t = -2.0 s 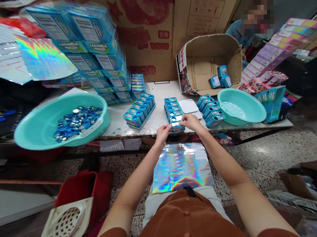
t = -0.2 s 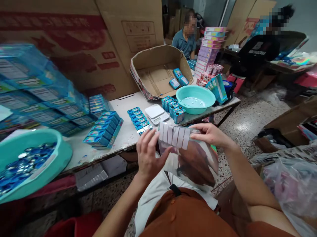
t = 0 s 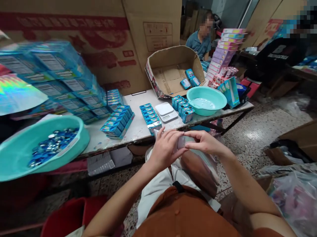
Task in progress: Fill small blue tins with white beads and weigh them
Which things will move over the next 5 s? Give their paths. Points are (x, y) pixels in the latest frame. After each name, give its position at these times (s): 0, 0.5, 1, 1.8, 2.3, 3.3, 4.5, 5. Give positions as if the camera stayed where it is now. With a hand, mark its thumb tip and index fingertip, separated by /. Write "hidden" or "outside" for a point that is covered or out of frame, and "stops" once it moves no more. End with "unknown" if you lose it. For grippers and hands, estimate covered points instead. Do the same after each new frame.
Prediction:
holographic sticker sheet: (191, 158) (182, 176) (179, 178) (179, 178) (177, 168) (170, 149) (172, 153) (172, 153)
silver sticker strip: hidden hidden hidden (168, 163) (169, 152) (156, 132) (149, 121) (149, 121)
left hand: (186, 150)/(186, 135) (175, 165)/(173, 156) (169, 160)/(170, 162) (165, 157)/(168, 162) (164, 149)/(166, 151) (148, 136)/(155, 134) (143, 122)/(144, 123) (144, 122)/(144, 123)
right hand: (186, 147)/(179, 137) (179, 159)/(178, 153) (174, 158)/(171, 157) (173, 161)/(168, 158) (173, 151)/(172, 153) (160, 128)/(162, 128) (153, 118)/(154, 119) (154, 118)/(154, 119)

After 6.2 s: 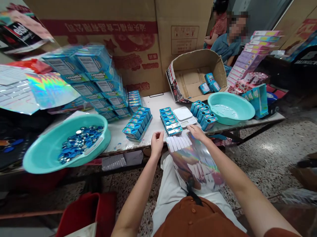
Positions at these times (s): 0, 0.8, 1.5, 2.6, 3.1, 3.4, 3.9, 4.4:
holographic sticker sheet: (192, 161) (204, 187) (205, 192) (190, 164) (185, 160) stops
silver sticker strip: hidden hidden (202, 179) (173, 124) (159, 123) (161, 122) (163, 122) (164, 121)
left hand: (164, 131)/(163, 133) (183, 164)/(183, 155) (192, 170)/(193, 173) (177, 146)/(179, 148) (156, 124)/(160, 127) (164, 123)/(162, 124) (164, 123)/(162, 122) (163, 123)/(162, 121)
right hand: (187, 126)/(185, 129) (200, 173)/(198, 171) (200, 174)/(193, 168) (180, 121)/(181, 122) (167, 118)/(170, 119) (169, 118)/(171, 119) (171, 119)/(173, 119) (173, 119)/(175, 120)

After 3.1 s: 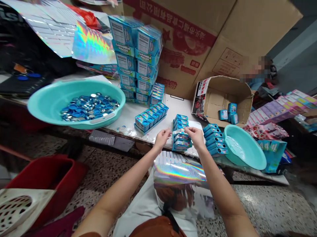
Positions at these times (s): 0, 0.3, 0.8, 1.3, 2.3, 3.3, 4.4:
holographic sticker sheet: (181, 180) (181, 180) (181, 180) (181, 180) (181, 180) (190, 204) (189, 224)
left hand: (170, 128)/(171, 132) (178, 132)/(175, 131) stops
right hand: (185, 129)/(185, 130) (185, 129)/(185, 130) (186, 130)/(187, 131) (187, 131)/(187, 133) (187, 132)/(190, 134) (215, 204)/(213, 191) (205, 203)/(203, 193)

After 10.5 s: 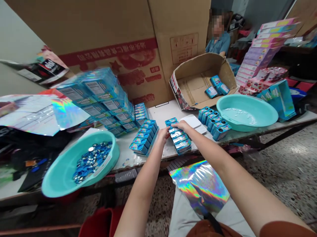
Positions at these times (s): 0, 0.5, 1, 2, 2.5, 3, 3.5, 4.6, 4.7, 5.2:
holographic sticker sheet: (199, 186) (199, 186) (201, 185) (225, 210) (218, 230) outside outside (195, 200) (195, 201) (189, 185)
silver sticker strip: hidden hidden hidden hidden hidden (221, 203) (220, 204) (191, 145) (185, 142) (178, 138)
left hand: (172, 126)/(170, 128) (170, 132)/(166, 135) (182, 171)/(177, 171) (198, 202)/(185, 184) (217, 196)/(218, 194) (214, 198)/(217, 196) (212, 196)/(215, 196) (195, 170)/(195, 168) (196, 172)/(193, 166) (194, 177)/(192, 170)
right hand: (171, 127)/(176, 127) (178, 124)/(182, 126) (214, 173)/(216, 165) (238, 192)/(233, 188) (233, 192)/(229, 163) (226, 200)/(215, 193) (227, 203)/(216, 200) (196, 141)/(199, 140) (191, 139)/(193, 139) (183, 133)/(185, 134)

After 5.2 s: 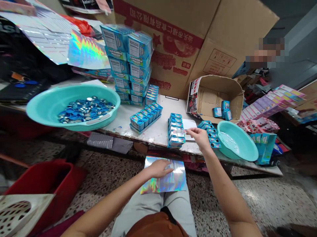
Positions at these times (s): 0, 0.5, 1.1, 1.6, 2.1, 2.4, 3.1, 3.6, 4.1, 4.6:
silver sticker strip: (179, 132) (180, 122) (175, 118) (175, 118) (173, 119) (173, 119) (173, 119) (173, 120) (175, 121) (176, 120)
left hand: (173, 171)/(172, 166) (165, 183)/(168, 169) (166, 117)/(165, 119) (172, 117)/(168, 117) (171, 117)/(167, 115) (170, 118)/(167, 117) (169, 118)/(166, 116) (169, 120)/(166, 118) (170, 121)/(167, 119) (169, 187)/(168, 167)
right hand: (187, 130)/(187, 132) (186, 121)/(186, 123) (179, 116)/(179, 118) (180, 118)/(179, 119) (178, 121)/(178, 121) (178, 121)/(178, 121) (178, 121)/(179, 121) (178, 122)/(179, 121) (178, 120)/(182, 119) (194, 168)/(191, 168)

